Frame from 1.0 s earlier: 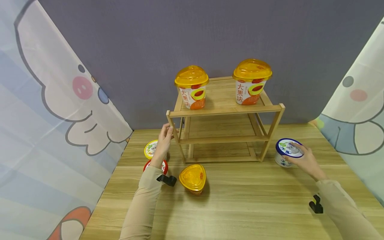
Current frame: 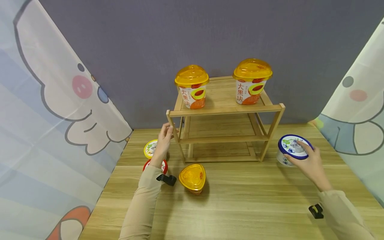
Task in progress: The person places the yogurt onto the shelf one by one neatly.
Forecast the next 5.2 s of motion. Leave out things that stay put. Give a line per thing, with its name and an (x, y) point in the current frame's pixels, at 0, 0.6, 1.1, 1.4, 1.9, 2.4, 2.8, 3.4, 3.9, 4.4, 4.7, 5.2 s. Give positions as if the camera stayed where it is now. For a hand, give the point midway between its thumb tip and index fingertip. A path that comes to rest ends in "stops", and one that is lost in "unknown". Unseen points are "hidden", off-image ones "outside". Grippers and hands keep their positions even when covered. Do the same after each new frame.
blue-lidded yogurt cup: (293, 150) (294, 148) (286, 149) (278, 147) (258, 144) (243, 140) (230, 139) (212, 133) (205, 130) (202, 128) (201, 127) (198, 126)
right hand: (298, 150) (298, 149) (290, 149) (279, 147) (258, 144) (243, 140) (228, 138) (208, 131) (201, 128) (197, 125) (195, 122) (194, 118)

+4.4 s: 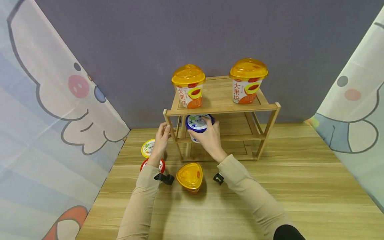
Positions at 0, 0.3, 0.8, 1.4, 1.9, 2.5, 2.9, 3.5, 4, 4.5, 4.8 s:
right hand: (194, 124) (192, 122) (191, 118) (191, 115) (192, 116) (193, 117) (196, 121) (204, 127) (216, 129) (237, 131) (253, 130)

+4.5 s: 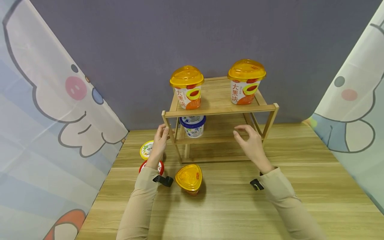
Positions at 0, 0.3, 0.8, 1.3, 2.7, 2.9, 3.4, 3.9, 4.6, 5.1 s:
left hand: (167, 127) (167, 126) (167, 126) (167, 126) (166, 128) (167, 129) (167, 138) (178, 156) (190, 181) (194, 187)
right hand: (236, 131) (252, 130) (271, 128) (280, 123) (272, 120) stops

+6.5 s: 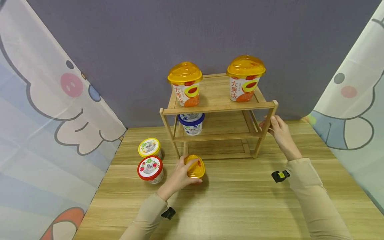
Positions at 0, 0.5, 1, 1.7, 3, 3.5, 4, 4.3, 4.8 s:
peach yogurt cup with orange triangular lid: (193, 169) (192, 169) (192, 170) (193, 170) (199, 161) (207, 154) (216, 147) (221, 143) (229, 136)
left hand: (200, 173) (196, 176) (196, 178) (195, 178) (202, 170) (211, 162) (220, 154) (227, 150) (235, 142)

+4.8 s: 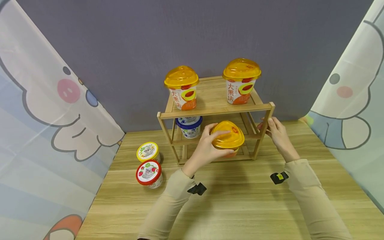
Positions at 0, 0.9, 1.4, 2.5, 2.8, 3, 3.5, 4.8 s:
peach yogurt cup with orange triangular lid: (227, 139) (232, 131) (233, 129) (232, 126) stops
left hand: (233, 144) (239, 132) (240, 127) (238, 118) (237, 116) (236, 116) (236, 115) (227, 131)

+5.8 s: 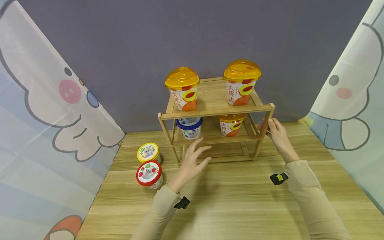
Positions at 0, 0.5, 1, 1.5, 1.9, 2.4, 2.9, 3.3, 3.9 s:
left hand: (211, 155) (199, 164) (183, 168) (166, 171) (157, 173) (153, 175) stops

